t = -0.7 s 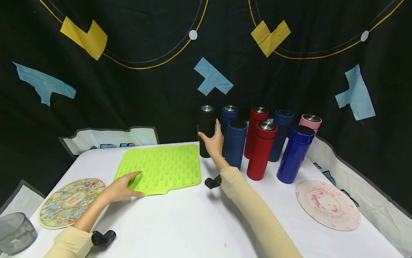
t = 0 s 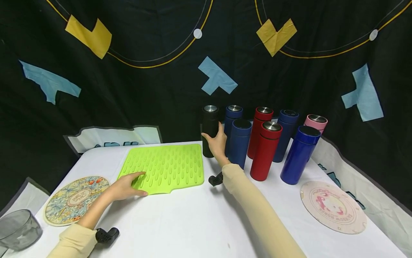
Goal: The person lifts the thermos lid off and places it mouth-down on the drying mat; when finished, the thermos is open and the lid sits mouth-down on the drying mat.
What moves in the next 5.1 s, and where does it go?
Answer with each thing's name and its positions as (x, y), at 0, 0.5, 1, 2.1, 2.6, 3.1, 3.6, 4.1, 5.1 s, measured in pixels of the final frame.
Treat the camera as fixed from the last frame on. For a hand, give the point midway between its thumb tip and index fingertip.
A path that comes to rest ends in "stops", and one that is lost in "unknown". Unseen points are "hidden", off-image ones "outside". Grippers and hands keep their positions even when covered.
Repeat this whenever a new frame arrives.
black thermos body: (210, 135) (205, 135) (202, 146) (219, 173) (223, 175) (227, 173) (226, 175) (225, 167) (227, 168)
black thermos lid with steel top: (210, 111) (203, 111) (201, 118) (200, 153) (196, 165) (197, 166) (195, 167) (195, 159) (197, 162)
left hand: (143, 182) (144, 181) (155, 165) (192, 157) (195, 166) (195, 167) (194, 167) (194, 159) (196, 163)
right hand: (205, 126) (200, 126) (197, 138) (207, 167) (208, 172) (213, 171) (212, 172) (212, 167) (215, 168)

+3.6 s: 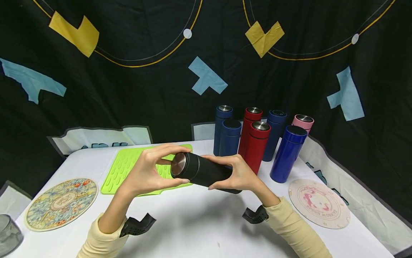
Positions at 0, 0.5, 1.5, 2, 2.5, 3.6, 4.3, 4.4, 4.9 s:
black thermos body: (214, 174) (214, 166) (216, 167) (215, 172) (220, 188) (220, 169) (214, 165) (215, 166) (214, 163)
black thermos lid with steel top: (183, 166) (183, 158) (186, 161) (184, 161) (192, 166) (184, 155) (182, 162) (183, 162) (183, 159)
left hand: (183, 166) (183, 158) (185, 163) (186, 160) (192, 164) (182, 152) (183, 164) (183, 165) (184, 159)
right hand: (201, 171) (202, 167) (205, 167) (207, 162) (210, 159) (207, 164) (205, 166) stops

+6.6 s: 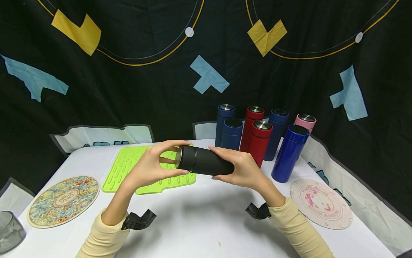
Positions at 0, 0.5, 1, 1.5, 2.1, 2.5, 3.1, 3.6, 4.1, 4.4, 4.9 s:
black thermos body: (215, 163) (214, 163) (215, 166) (213, 165) (213, 166) (212, 167) (212, 164) (208, 171) (201, 157) (199, 147) (197, 138)
black thermos lid with steel top: (186, 158) (186, 156) (185, 160) (184, 157) (184, 159) (182, 160) (173, 152) (152, 150) (129, 151) (128, 151) (126, 150)
left hand: (184, 159) (184, 155) (184, 161) (183, 158) (184, 161) (181, 161) (172, 152) (152, 151) (128, 150) (127, 150) (123, 148)
right hand: (207, 163) (206, 163) (206, 165) (205, 164) (204, 166) (203, 167) (204, 163) (198, 163) (193, 149) (193, 139) (192, 130)

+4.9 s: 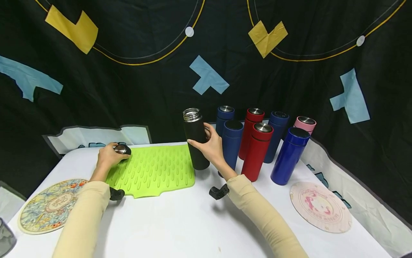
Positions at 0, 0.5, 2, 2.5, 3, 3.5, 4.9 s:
black thermos body: (196, 140) (198, 133) stops
left hand: (119, 150) (119, 152) (123, 183) (124, 185) stops
right hand: (192, 132) (194, 126) (195, 125) (196, 125) (194, 127) (196, 139) (228, 140)

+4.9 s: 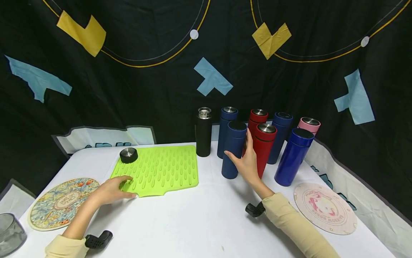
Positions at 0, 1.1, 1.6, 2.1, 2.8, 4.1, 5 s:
matte navy thermos body: (233, 153) (228, 153) (223, 152) (217, 163) (219, 167) (220, 164) (221, 164)
navy thermos lid with black top: (237, 128) (223, 129) (208, 139) (194, 158) stops
left hand: (130, 186) (155, 159) (184, 146) (196, 159) (190, 162) stops
right hand: (232, 140) (222, 143) (214, 149) (206, 161) (209, 166) (211, 163) (213, 164)

